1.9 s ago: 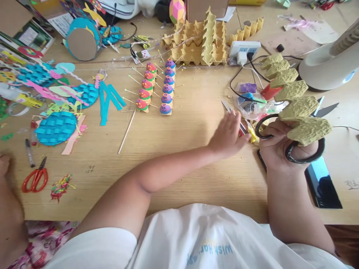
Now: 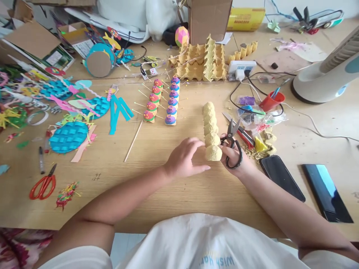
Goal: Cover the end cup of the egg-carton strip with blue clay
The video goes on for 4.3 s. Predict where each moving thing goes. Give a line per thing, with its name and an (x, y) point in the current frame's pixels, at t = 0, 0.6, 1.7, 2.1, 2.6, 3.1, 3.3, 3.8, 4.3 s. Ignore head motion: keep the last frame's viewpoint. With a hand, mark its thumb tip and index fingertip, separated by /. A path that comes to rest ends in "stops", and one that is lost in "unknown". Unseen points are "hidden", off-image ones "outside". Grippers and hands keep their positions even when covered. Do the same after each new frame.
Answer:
black-handled scissors: (231, 140) (229, 142) hidden (289, 139) (280, 146) (282, 142) stops
red utility knife: (240, 132) (240, 132) (240, 132) (240, 132) (240, 132) (239, 122) (228, 114) (222, 116) (222, 116)
pile of cardboard crumbs: (251, 152) (251, 152) (251, 152) (251, 152) (251, 152) (251, 152) (251, 152) (243, 154) (254, 153)
left hand: (209, 166)/(206, 146) (199, 160)/(207, 144) (206, 169)/(213, 158) (205, 168)/(213, 155) (206, 167)/(216, 153) stops

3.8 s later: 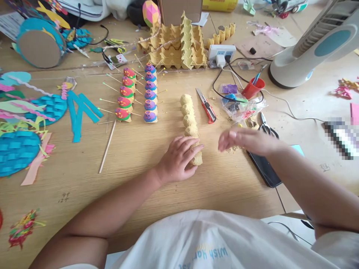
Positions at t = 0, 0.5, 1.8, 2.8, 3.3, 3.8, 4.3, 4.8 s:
bag of blue clay: (229, 99) (229, 99) (229, 99) (229, 99) (234, 91) (217, 102) (196, 140) (189, 141)
pile of cardboard crumbs: (233, 148) (242, 143) (238, 141) stops
left hand: (195, 163)/(203, 146) (195, 163)/(205, 146) (192, 157)/(201, 141) (195, 159)/(196, 138) (194, 158)/(196, 138) (193, 156)/(195, 139) (186, 146)/(185, 144) (180, 140)/(181, 144)
right hand: (225, 132)/(218, 144) (239, 104)/(231, 117) (230, 126)/(236, 115) (222, 87)/(230, 83) (229, 95)/(240, 92) (210, 106)/(217, 107) (197, 144)/(198, 141) (194, 144)/(192, 135)

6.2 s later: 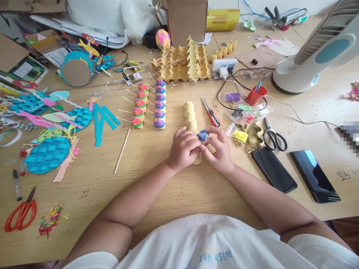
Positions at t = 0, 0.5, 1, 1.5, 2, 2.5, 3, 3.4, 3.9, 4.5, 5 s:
left hand: (201, 144)/(200, 148) (204, 144)/(199, 148) (200, 142)/(199, 147) (201, 142)/(200, 144) (202, 143)/(201, 145) (202, 144)/(203, 145) (202, 144)/(200, 148) (202, 145)/(201, 149) (196, 139)/(197, 144) (195, 135)/(194, 135) (197, 138)/(199, 135)
right hand: (200, 145)/(203, 146) (204, 144)/(203, 145) (204, 143)/(204, 146) (204, 145)/(204, 148) (204, 146)/(205, 149) (202, 144)/(205, 147) (204, 144)/(203, 147) (204, 145)/(205, 150) (204, 145)/(207, 134) (206, 138)/(211, 136) (207, 138)/(208, 131)

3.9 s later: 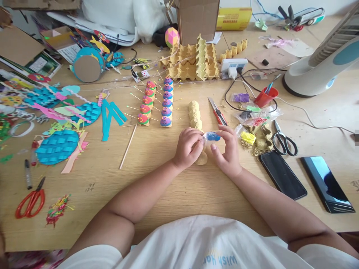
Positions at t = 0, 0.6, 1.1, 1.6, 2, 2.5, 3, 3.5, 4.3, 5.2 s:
bag of blue clay: (212, 137) (214, 137) (216, 137) (216, 139) (218, 139) (218, 142) (217, 142) (219, 143) (221, 144) (222, 142)
small piece of blue clay: hidden hidden hidden hidden hidden hidden hidden hidden (207, 146) (203, 128)
left hand: (204, 139)/(203, 144) (202, 135)/(200, 135) (204, 138)/(206, 135) (203, 138)/(205, 139) (209, 142)/(210, 137) (211, 145)/(209, 140) (212, 144)/(209, 142) (210, 145)/(209, 139) (209, 147)/(208, 145) (212, 145)/(203, 126)
right hand: (211, 145)/(215, 134) (213, 138)/(219, 137) (215, 138)/(216, 131) (215, 139)/(215, 137) (216, 138)/(219, 137) (215, 143)/(217, 142) (213, 142)/(214, 138) (213, 144)/(212, 148) (210, 143)/(210, 146) (215, 142)/(214, 141)

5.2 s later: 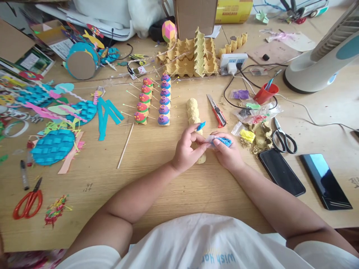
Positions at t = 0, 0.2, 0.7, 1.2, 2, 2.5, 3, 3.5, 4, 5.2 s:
yellow egg-carton strip: (195, 122) (195, 122) (195, 122) (195, 122) (197, 130) (200, 119) (198, 118) (198, 119) (198, 119) (195, 116)
bag of blue clay: (220, 140) (220, 141) (224, 139) (220, 136) (227, 134) stops
small piece of blue clay: (201, 126) (201, 130) (200, 124) (194, 128) (184, 132) (189, 124) (190, 127) (200, 141) (199, 138) (202, 144)
left hand: (210, 144)/(201, 124) (210, 145)/(202, 128) (211, 145)/(201, 123) (178, 125)/(192, 127) (195, 145)/(186, 131) (204, 144)/(189, 124) (201, 143)/(190, 126) (199, 144)/(199, 141) (199, 143)/(200, 136) (200, 148)/(200, 148)
right hand: (213, 141)/(213, 139) (212, 142)/(212, 139) (213, 136)/(216, 137) (214, 134)/(223, 118) (204, 142)/(204, 136) (207, 136)/(208, 125) (207, 137)/(209, 130) (206, 139)/(206, 132) (205, 140)/(206, 134) (203, 145)/(198, 143)

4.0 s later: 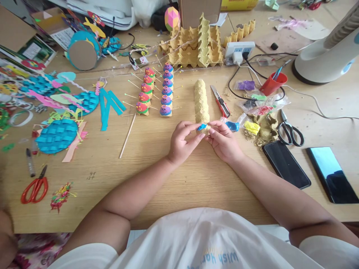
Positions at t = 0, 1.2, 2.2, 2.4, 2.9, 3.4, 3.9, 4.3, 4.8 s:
small piece of blue clay: (202, 128) (206, 134) (205, 135) (206, 135) (206, 138) (206, 138) (206, 139) (206, 138) (205, 136)
left hand: (203, 133)/(203, 126) (203, 138)/(203, 138) (205, 136)/(205, 133) (207, 139)/(205, 126) (206, 140)/(205, 136) (206, 140)/(206, 136) (208, 141)/(206, 136) (207, 139)/(207, 134) (206, 138)/(204, 133)
right hand: (209, 130)/(210, 124) (207, 134)/(202, 133) (206, 134)/(201, 138) (207, 134)/(202, 139) (207, 137)/(206, 144) (206, 137)/(205, 144) (209, 138)/(205, 146) (206, 138)/(201, 139) (206, 136)/(203, 142)

